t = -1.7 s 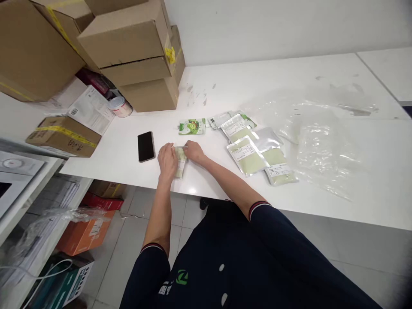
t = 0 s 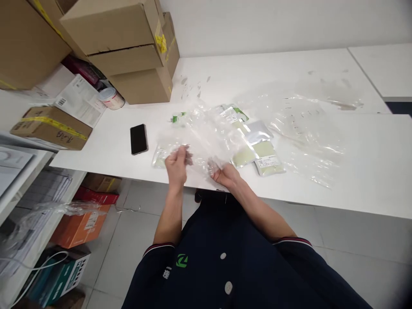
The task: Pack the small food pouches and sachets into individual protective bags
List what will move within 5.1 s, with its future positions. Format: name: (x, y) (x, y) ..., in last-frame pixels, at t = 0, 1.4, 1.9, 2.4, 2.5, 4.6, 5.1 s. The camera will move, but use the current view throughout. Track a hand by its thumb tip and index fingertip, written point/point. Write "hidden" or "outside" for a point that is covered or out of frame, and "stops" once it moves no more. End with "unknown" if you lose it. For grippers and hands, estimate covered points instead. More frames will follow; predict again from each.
green powder sachet: (241, 151) (202, 163) (198, 182) (191, 166) (187, 170) (199, 167) (194, 162)
clear plastic protective bag: (203, 142) (194, 161) (191, 153) (192, 155) (192, 154) (203, 158) (200, 157)
left hand: (185, 146)/(189, 147) (174, 162)/(175, 157) (163, 122)/(163, 117) (173, 187)/(176, 182) (173, 188)/(177, 185) (194, 173)/(193, 171) (189, 158)/(183, 156)

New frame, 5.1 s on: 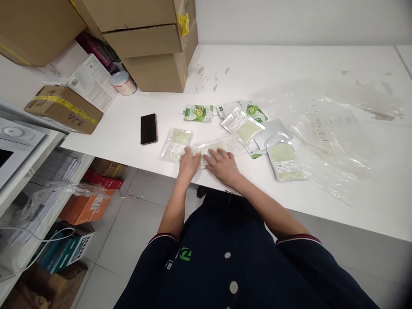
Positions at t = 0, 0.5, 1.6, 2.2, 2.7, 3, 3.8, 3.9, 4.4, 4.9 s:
green powder sachet: (203, 159) (214, 165) (216, 166) (202, 150) (201, 145) stops
clear plastic protective bag: (210, 154) (218, 159) (217, 164) (203, 148) stops
clear plastic protective bag: hidden hidden hidden (330, 139) (330, 139) (334, 155) (240, 139) (234, 138) (217, 135) (169, 7)
left hand: (200, 154)/(193, 151) (220, 145)/(210, 145) (211, 149)/(210, 142) (213, 158)/(207, 141) (213, 152)/(208, 139) (213, 150)/(209, 139) (216, 145)/(222, 145) (207, 143)/(213, 145) (203, 141)/(211, 147) (162, 62)/(170, 71)
right hand: (208, 165)/(205, 156) (217, 170)/(211, 168) (221, 150)/(222, 146) (207, 137)/(211, 134) (321, 137)/(337, 130) (356, 147)/(347, 147) (265, 147)/(256, 157) (270, 144)/(262, 155) (224, 148)/(223, 136) (236, 143)/(242, 127)

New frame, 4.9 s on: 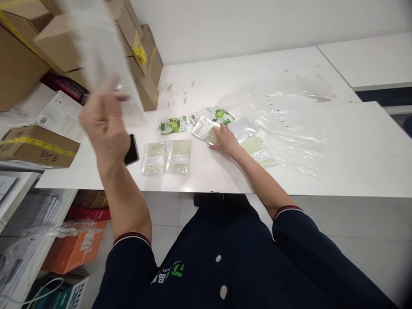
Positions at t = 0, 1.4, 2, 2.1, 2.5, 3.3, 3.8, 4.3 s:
green powder sachet: (207, 130) (211, 171) (214, 174) (214, 176) (212, 161) (219, 179) (219, 166) (213, 157)
clear plastic protective bag: (106, 56) (211, 156) (213, 159) (213, 160) (211, 156) (217, 169) (219, 166) (213, 157)
left hand: (112, 95)/(126, 99) (200, 188)/(203, 186) (199, 187)/(203, 187) (199, 187)/(202, 187) (195, 158)/(195, 158) (207, 193)/(211, 178) (203, 169)/(204, 173) (202, 155)/(190, 144)
right hand: (212, 146)/(214, 130) (226, 182)/(217, 167) (230, 198)/(221, 173) (235, 201)/(224, 174) (227, 157)/(228, 162) (227, 168)/(239, 173) (238, 165)/(230, 156) (227, 154)/(233, 157)

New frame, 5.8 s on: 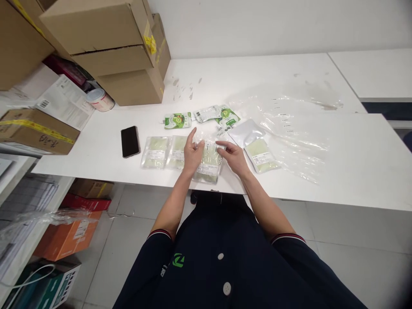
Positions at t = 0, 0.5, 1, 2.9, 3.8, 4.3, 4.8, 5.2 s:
green powder sachet: (209, 162) (207, 168) (208, 169) (198, 148) stops
green powder sachet: (261, 155) (261, 155) (261, 155) (261, 155) (261, 155) (258, 153) (235, 150) (216, 176)
clear plastic protective bag: (209, 159) (207, 166) (208, 169) (198, 148) stops
clear plastic protective bag: (288, 124) (288, 124) (288, 124) (293, 133) (216, 147) (228, 161) (220, 163) (217, 162)
left hand: (205, 140)/(199, 131) (205, 152)/(206, 148) (201, 158)/(200, 152) (209, 159)/(206, 147) (191, 154)/(190, 154) (208, 190)/(212, 188) (203, 187)/(208, 187) (203, 189)/(202, 191)
right hand: (218, 149)/(216, 143) (215, 153)/(214, 150) (215, 153)/(216, 154) (304, 125)/(302, 126) (230, 149)/(231, 154) (252, 166)/(255, 154) (257, 168)/(245, 152) (231, 186)/(218, 176)

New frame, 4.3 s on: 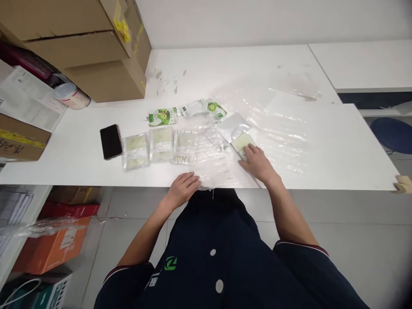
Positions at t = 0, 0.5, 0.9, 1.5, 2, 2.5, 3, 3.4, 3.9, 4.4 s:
green powder sachet: (245, 146) (221, 145) (205, 173) (207, 176) (203, 173) (203, 175) (217, 181) (212, 164) (213, 162) (217, 164)
clear plastic protective bag: (216, 157) (207, 159) (204, 158) (205, 160) (202, 161) (203, 163) (216, 169) (212, 162) (214, 160) (219, 162)
left hand: (198, 187)/(202, 185) (193, 184)/(198, 184) (193, 186)/(192, 189) (196, 189)/(191, 196) (187, 174)/(181, 167) (187, 188)/(198, 178) (198, 191)/(206, 183) (200, 163)/(197, 170) (211, 153)/(203, 146) (222, 158)/(211, 156)
right hand: (240, 159)/(243, 147) (244, 161)/(231, 147) (220, 181)/(207, 172) (228, 187)/(218, 174) (217, 164)/(216, 159) (211, 163)/(208, 161) (233, 190)/(224, 172) (231, 160)/(233, 164) (226, 156)/(229, 158) (236, 152)/(235, 154)

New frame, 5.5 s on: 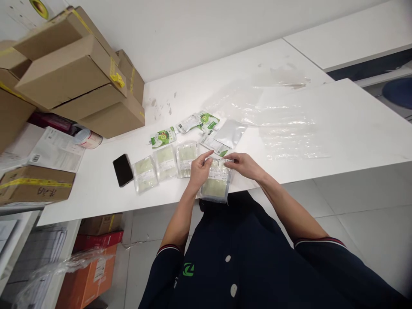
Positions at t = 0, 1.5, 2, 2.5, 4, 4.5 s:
green powder sachet: (215, 181) (187, 170) (172, 141) (161, 120) (161, 120) hidden
silver-backed sachet: (230, 134) (230, 134) (230, 134) (230, 134) (231, 133) (248, 120)
clear plastic protective bag: (215, 179) (187, 168) (172, 140) (161, 120) (161, 120) hidden
clear plastic protective bag: (288, 127) (288, 127) (288, 127) (288, 125) hidden (161, 105)
left hand: (213, 157)/(213, 151) (180, 152)/(180, 156) unknown
right hand: (224, 163)/(222, 160) (188, 140)/(198, 152) (249, 153)/(246, 157) (261, 126)/(260, 118) (229, 145)/(233, 133) (258, 129)/(253, 126)

